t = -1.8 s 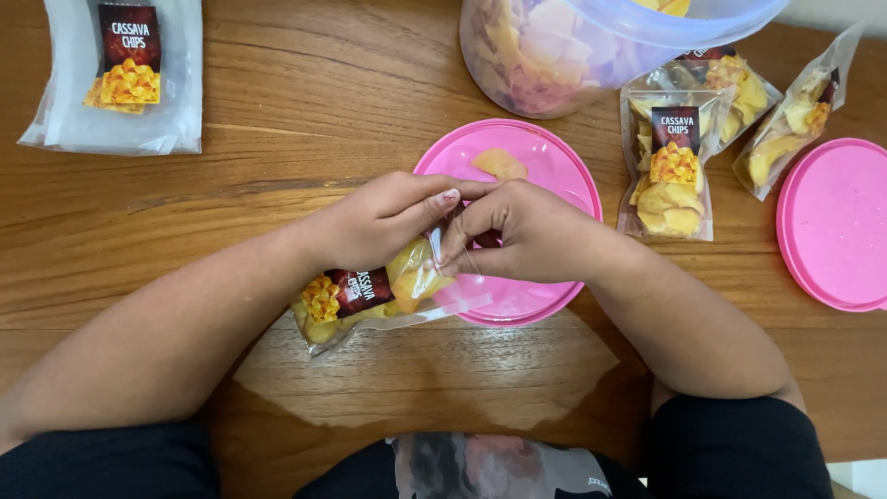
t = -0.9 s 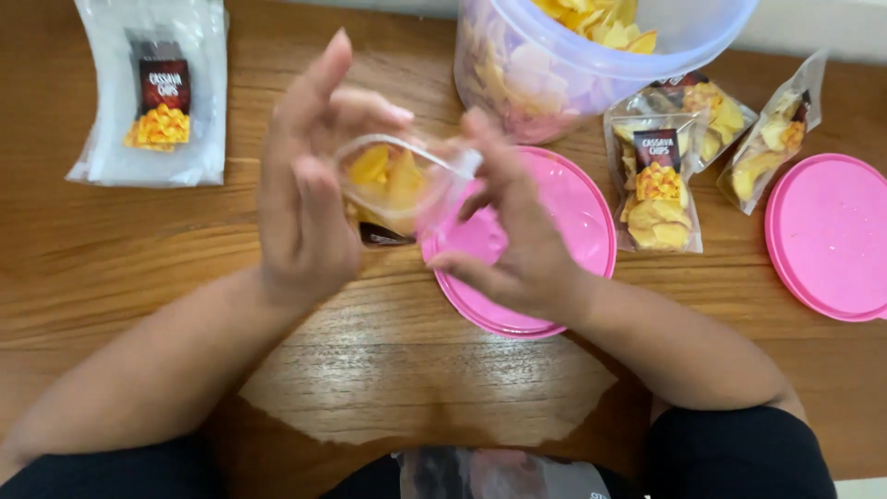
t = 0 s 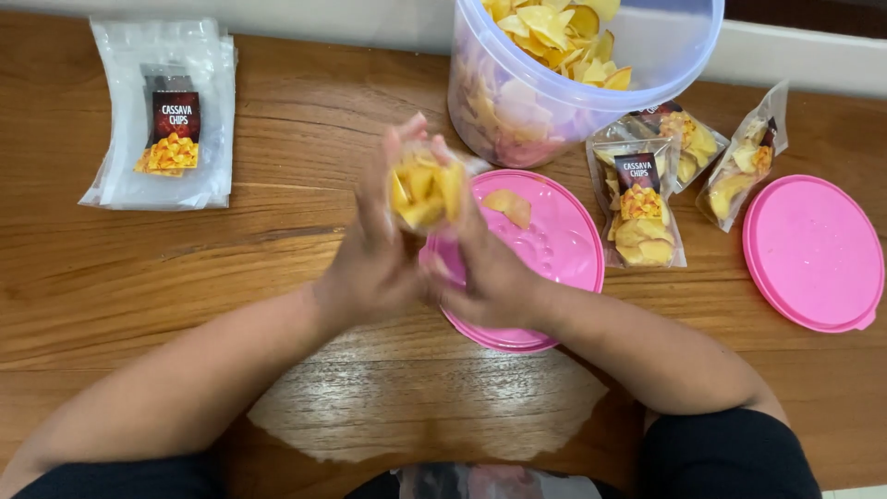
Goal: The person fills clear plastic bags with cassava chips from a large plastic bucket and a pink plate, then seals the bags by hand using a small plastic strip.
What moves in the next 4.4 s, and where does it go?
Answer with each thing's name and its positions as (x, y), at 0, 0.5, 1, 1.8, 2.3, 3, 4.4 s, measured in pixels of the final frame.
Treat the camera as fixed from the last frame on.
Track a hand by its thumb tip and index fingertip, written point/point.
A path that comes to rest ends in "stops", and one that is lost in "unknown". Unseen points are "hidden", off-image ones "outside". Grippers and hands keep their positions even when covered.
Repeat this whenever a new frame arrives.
filled bag of cassava chips: (424, 194) (383, 150) (408, 168) (421, 198) (435, 232) (418, 257) (424, 273)
left hand: (452, 263)/(385, 128) (385, 210)/(313, 72) (417, 262)/(371, 102) (432, 226)/(419, 151) (443, 236)/(449, 162) (413, 195)/(458, 186) (427, 211)/(468, 197)
right hand: (413, 270)/(446, 156) (414, 262)/(444, 151) (410, 295)/(439, 164) (442, 261)/(457, 174) (459, 231)/(481, 157) (456, 272)/(441, 247) (460, 289)/(450, 255)

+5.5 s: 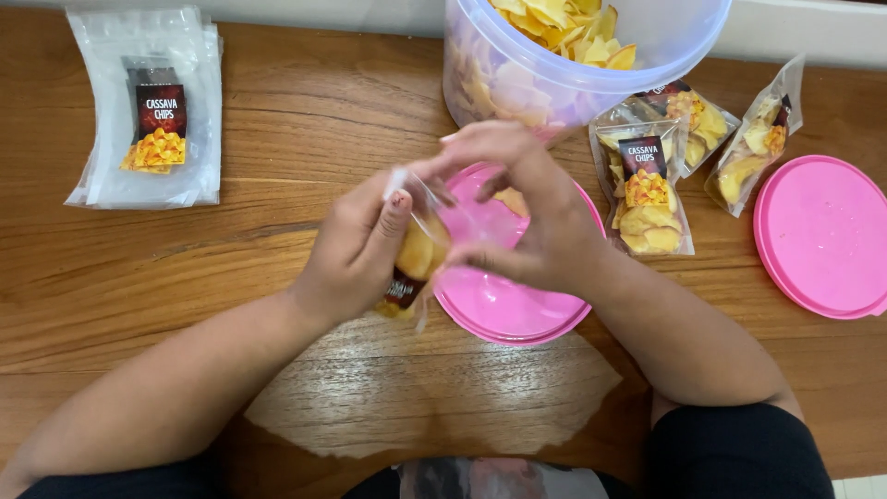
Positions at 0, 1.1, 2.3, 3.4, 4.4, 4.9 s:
filled bag of cassava chips: (417, 252) (416, 239) (425, 249) (419, 234) (397, 211) (438, 163)
left hand: (409, 198)/(446, 163) (412, 160)/(435, 150) (425, 184)/(426, 176) (414, 161)/(431, 173) (355, 134)/(408, 138) (354, 162)/(388, 113)
right hand: (442, 264)/(441, 163) (440, 182)/(445, 176) (430, 195)/(433, 194) (448, 163)/(462, 192) (433, 194)/(462, 224) (487, 161)/(482, 205)

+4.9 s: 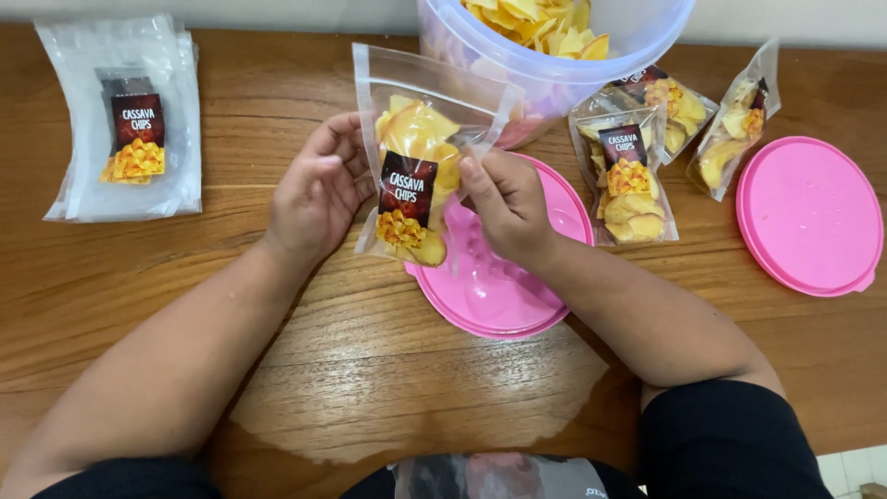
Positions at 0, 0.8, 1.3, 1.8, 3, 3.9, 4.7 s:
filled bag of cassava chips: (419, 164) (735, 107) (768, 201) stops
filled bag of cassava chips: (669, 105) (669, 105) (669, 105) (669, 105) (734, 23) (806, 104) (709, 96)
left hand: (337, 166)/(369, 115) (420, 240)/(408, 188) (408, 223)/(411, 213) (262, 121)/(174, 66) (260, 113)/(193, 58) (263, 113)/(199, 58) (262, 115)/(199, 63)
right hand: (468, 159)/(466, 203) (751, 47)/(758, 103) (857, 41)/(865, 2) (532, 261)/(581, 165) (682, 13)/outside (803, 23)/(784, 20) (683, 36)/(752, 2)

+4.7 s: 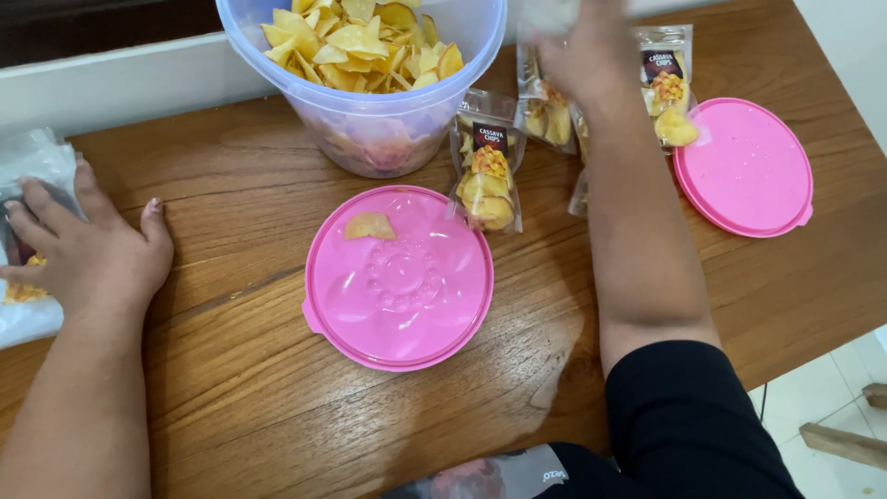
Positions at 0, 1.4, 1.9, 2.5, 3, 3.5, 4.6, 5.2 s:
filled bag of cassava chips: (486, 164) (521, 83) (493, 112) stops
empty labelled clear zip bag: (22, 245) (22, 245) (46, 225) (24, 224) (70, 178) (266, 199) (236, 211) (241, 212)
left hand: (149, 202)/(74, 168) (149, 205)/(73, 164) (104, 202)/outside (43, 221)/(8, 160) (80, 160)/(76, 157) (298, 252)/(300, 251) (322, 285)/(299, 268) (328, 283)/(303, 273)
right hand: (523, 35)/outside (504, 60)/(534, 22) outside/(613, 19) (467, 162)/(454, 163) (341, 217)/(342, 218) (325, 210)/(300, 168) (311, 273)/(283, 192) (319, 270)/(293, 200)

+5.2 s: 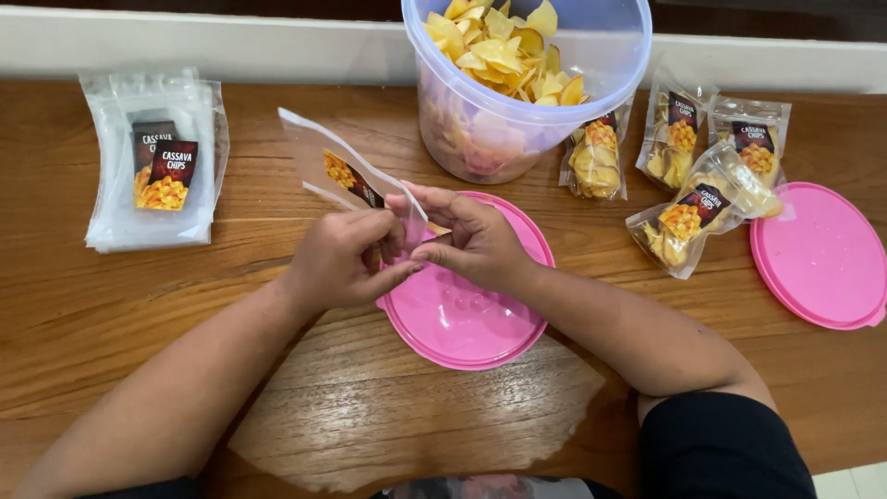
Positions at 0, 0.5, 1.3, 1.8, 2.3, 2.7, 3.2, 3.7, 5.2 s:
empty labelled clear zip bag: (355, 183) (353, 185) (367, 152) (340, 184) (328, 198) (365, 189) (372, 213) (369, 220) (339, 222)
left hand: (421, 266)/(399, 252) (415, 263)/(400, 253) (404, 251)/(389, 255) (415, 261)/(392, 268) (408, 250)/(386, 268) (432, 284)/(428, 275) (423, 240)/(387, 164) (426, 288)/(429, 210) (383, 269)/(331, 200)
right hand: (414, 253)/(407, 183) (414, 245)/(405, 180) (414, 255)/(437, 268) (419, 244)/(446, 258) (433, 213)/(405, 209) (421, 249)/(431, 227) (413, 257)/(422, 189) (401, 262)/(413, 214) (412, 233)/(415, 230)

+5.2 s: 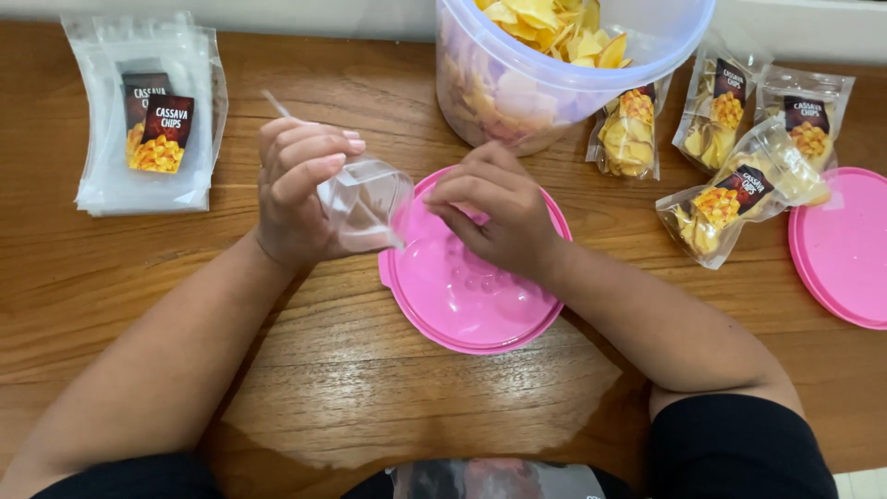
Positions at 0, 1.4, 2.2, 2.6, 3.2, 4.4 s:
empty labelled clear zip bag: (346, 194) (341, 177) (341, 169) (341, 169) (348, 183) (351, 213)
large plastic bucket of chips: (554, 55) (554, 55) (554, 55) (567, 25) (515, 47) (504, 69)
left hand: (394, 247)/(338, 169) (433, 215)/(408, 152) (426, 218)/(404, 134) (427, 219)/(395, 142) (427, 248)/(411, 174) (422, 282)/(434, 199)
right hand: (426, 208)/(430, 205) (438, 194)/(425, 162) (487, 189)/(488, 140) (580, 116)/(570, 102) (533, 178)/(493, 160) (496, 189)/(496, 185)

